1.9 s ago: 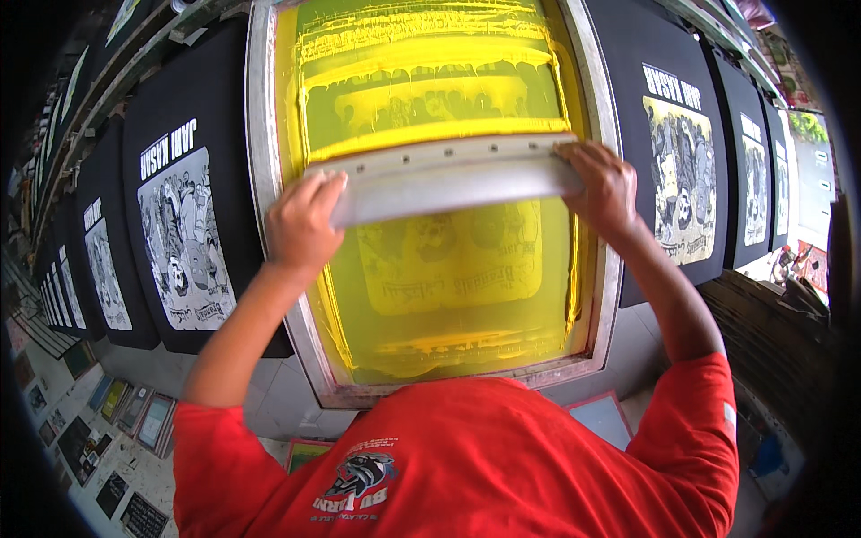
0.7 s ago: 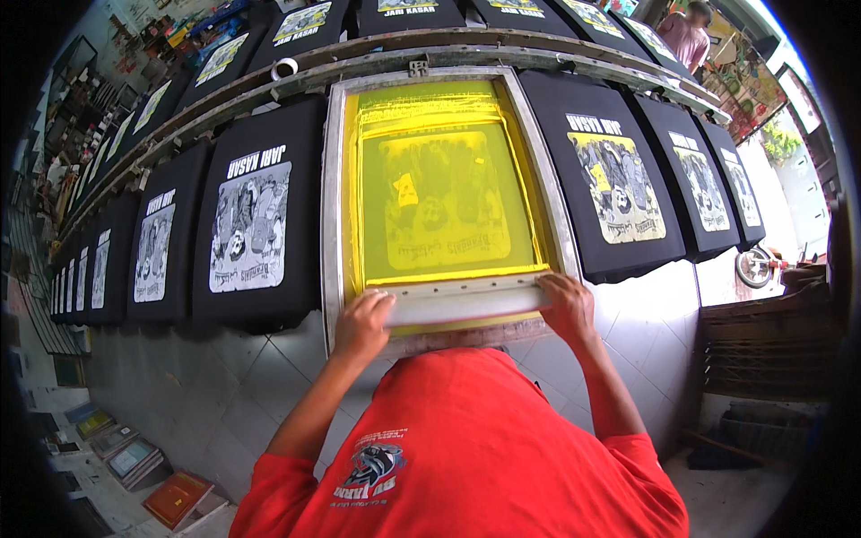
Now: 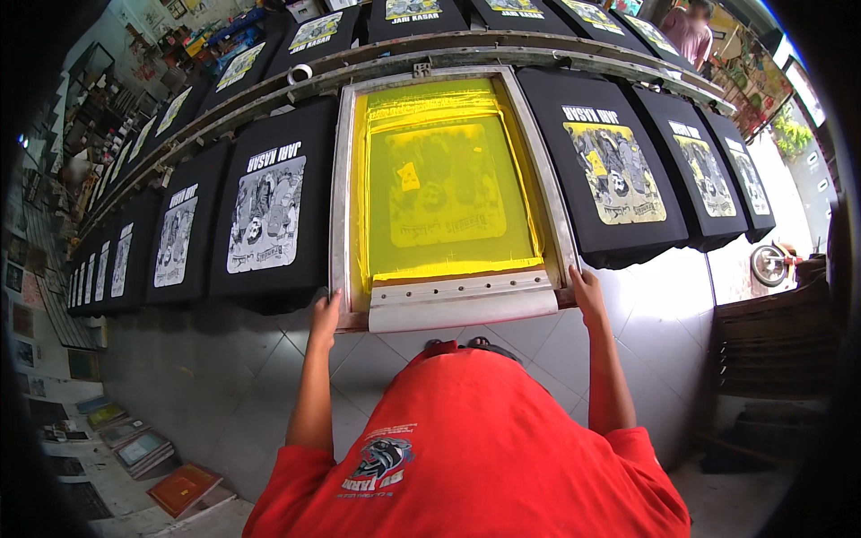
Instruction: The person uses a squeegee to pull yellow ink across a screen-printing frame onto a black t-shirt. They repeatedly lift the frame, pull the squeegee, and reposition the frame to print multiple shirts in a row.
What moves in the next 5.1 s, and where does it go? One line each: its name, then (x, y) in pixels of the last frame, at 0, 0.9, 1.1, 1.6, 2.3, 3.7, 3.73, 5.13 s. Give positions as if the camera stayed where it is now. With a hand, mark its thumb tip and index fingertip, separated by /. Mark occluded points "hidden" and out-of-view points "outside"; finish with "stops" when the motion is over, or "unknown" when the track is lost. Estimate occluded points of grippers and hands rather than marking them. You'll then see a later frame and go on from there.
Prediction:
metal squeegee: (461, 300) (384, 323) (321, 328) (290, 315) (302, 316) (276, 310) (277, 308) (280, 220)
yellow screen-printing frame: (447, 191) (362, 204) (302, 218) (275, 221) (287, 219) (289, 221) (283, 220) (282, 225)
left hand: (338, 290)/(337, 302) (266, 309)/(269, 322) (223, 313)/(227, 326) (207, 301)/(209, 314) (218, 299)/(220, 310) (211, 311)/(218, 309) (208, 308)/(210, 304) (228, 236)/(228, 225)
right hand: (573, 266)/(577, 269) (509, 281)/(510, 289) (425, 294)/(430, 299) (375, 288)/(384, 298) (388, 285)/(398, 293) (304, 315)/(303, 294) (304, 314)/(304, 293) (317, 211)/(317, 197)

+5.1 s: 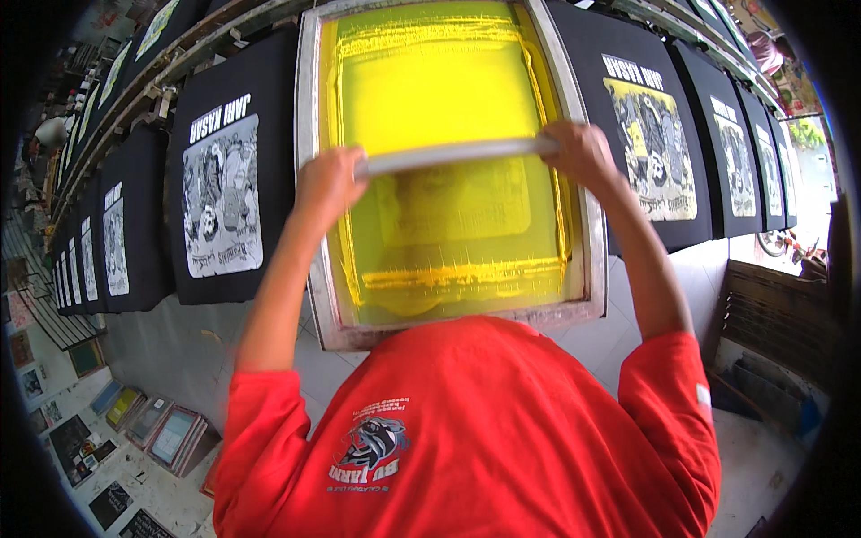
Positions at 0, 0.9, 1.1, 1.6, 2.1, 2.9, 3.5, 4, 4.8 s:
metal squeegee: (455, 155) (463, 284) (458, 263) (443, 101) (454, 121) (461, 248) (442, 48) (457, 122) (436, 29)
left hand: (362, 181)/(359, 162) (360, 297)/(372, 275) (365, 282)/(377, 262) (354, 131)/(365, 104) (342, 150)/(347, 132) (365, 263)/(375, 241) (355, 70)/(355, 55) (346, 141)/(351, 126) (358, 49)/(358, 37)
right hand: (545, 156)/(544, 137) (561, 278)/(557, 257) (556, 266)/(549, 240) (530, 106)/(522, 83) (553, 130)/(555, 114) (558, 254)/(550, 227) (521, 57)/(523, 38) (556, 138)/(557, 113) (514, 38)/(513, 19)

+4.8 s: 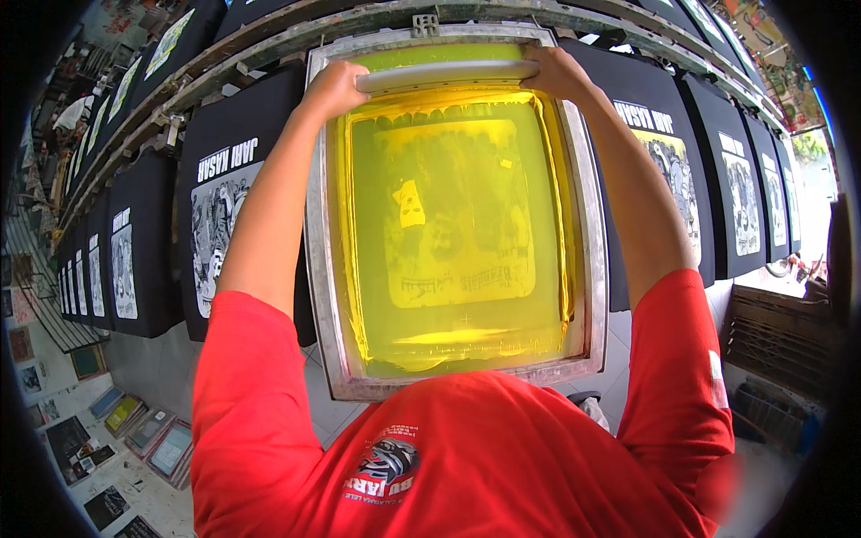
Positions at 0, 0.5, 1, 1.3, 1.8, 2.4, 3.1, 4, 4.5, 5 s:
metal squeegee: (445, 75) (471, 263) (471, 286) (469, 333) (462, 248) (449, 108) (469, 344) (442, 79) (472, 330) (469, 370)
left hand: (366, 95)/(367, 82) (367, 284)/(375, 258) (371, 305)/(376, 290) (369, 345)/(382, 323) (366, 257)/(378, 242) (349, 137)/(351, 118) (378, 355)/(387, 338) (358, 101)/(356, 88) (375, 347)/(386, 324) (409, 394)/(400, 368)
right hand: (524, 85)/(524, 62) (557, 258)/(554, 242) (557, 279)/(557, 269) (567, 325)/(560, 311) (555, 254)/(547, 230) (539, 114)/(540, 92) (561, 337)/(556, 320) (521, 89)/(521, 65) (564, 328)/(564, 310) (540, 381)/(553, 354)

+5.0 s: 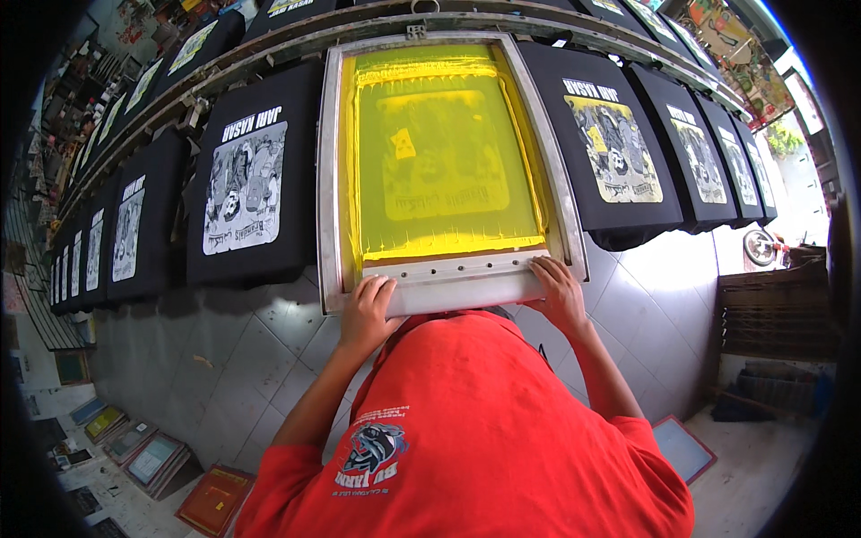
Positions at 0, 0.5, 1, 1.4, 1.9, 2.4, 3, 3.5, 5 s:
metal squeegee: (457, 282) (457, 282) (446, 293) (313, 309) (251, 326) (251, 306) (260, 305) (240, 303) (225, 250)
yellow screen-printing frame: (441, 165) (440, 159) (429, 160) (314, 175) (260, 210) (270, 194) (281, 187) (282, 188) (266, 198)
left hand: (402, 313)/(393, 281) (320, 266)/(321, 285) (292, 276)/(298, 294) (198, 294)/(209, 298) (172, 309)/(182, 315) (177, 290)/(186, 300) (186, 287)/(193, 296) (179, 296)/(192, 296) (186, 258)/(187, 246)
right hand: (526, 298)/(533, 264) (578, 233)/(574, 240) (590, 232)/(582, 241) (453, 246)/(455, 248) (345, 278)/(357, 283) (357, 258)/(372, 265) (369, 259)/(385, 265) (300, 318)/(305, 287) (283, 239)/(288, 231)

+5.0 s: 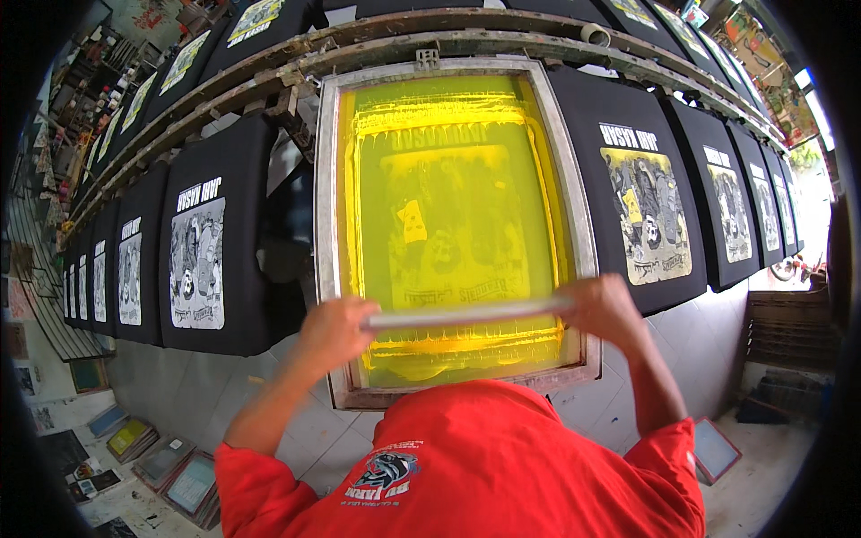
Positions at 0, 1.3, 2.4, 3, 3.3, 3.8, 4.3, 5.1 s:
metal squeegee: (465, 316) (472, 360) (463, 271) (445, 137) (470, 358) (466, 339) (451, 180) (467, 239)
left hand: (374, 325)/(374, 306) (383, 376)/(387, 357) (367, 290)/(380, 269) (364, 159)/(359, 148) (369, 369)/(380, 348) (373, 352)/(383, 335) (363, 205)/(372, 180) (359, 263)/(365, 238)
right hand: (559, 305)/(562, 295) (564, 349)/(558, 335) (553, 270)/(543, 251) (531, 142)/(535, 128) (567, 351)/(561, 335) (556, 333)/(548, 318) (533, 182)/(525, 161) (561, 239)/(556, 219)

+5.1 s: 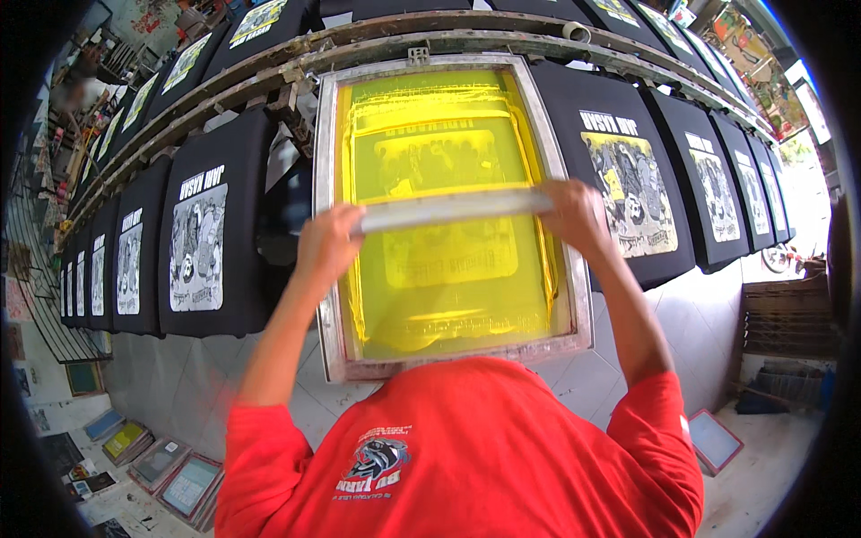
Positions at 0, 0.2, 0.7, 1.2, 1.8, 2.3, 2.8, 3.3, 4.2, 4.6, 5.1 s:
metal squeegee: (453, 211) (462, 322) (459, 352) (460, 337) (388, 379) (259, 391) (230, 379) (212, 368) (226, 361) (222, 359) (208, 362)
yellow screen-printing frame: (448, 213) (448, 213) (448, 213) (446, 210) (363, 242) (225, 284) (204, 275) (200, 270) (212, 259) (210, 260) (231, 247)
left hand: (353, 236)/(360, 212) (368, 340)/(379, 317) (401, 378)/(383, 347) (322, 317)/(325, 321) (247, 363)/(255, 364) (173, 382)/(182, 384) (165, 370)/(176, 378) (155, 341)/(164, 343) (166, 333)/(173, 338) (165, 333)/(175, 336) (159, 340)/(171, 335)
right hand: (541, 211)/(535, 192) (551, 317)/(546, 298) (528, 363)/(542, 331) (590, 286)/(584, 295) (535, 310)/(537, 311) (332, 339)/(349, 343) (306, 332)/(324, 328) (284, 350)/(301, 357) (309, 338)/(324, 342) (295, 346)/(314, 338) (252, 388)/(243, 369)

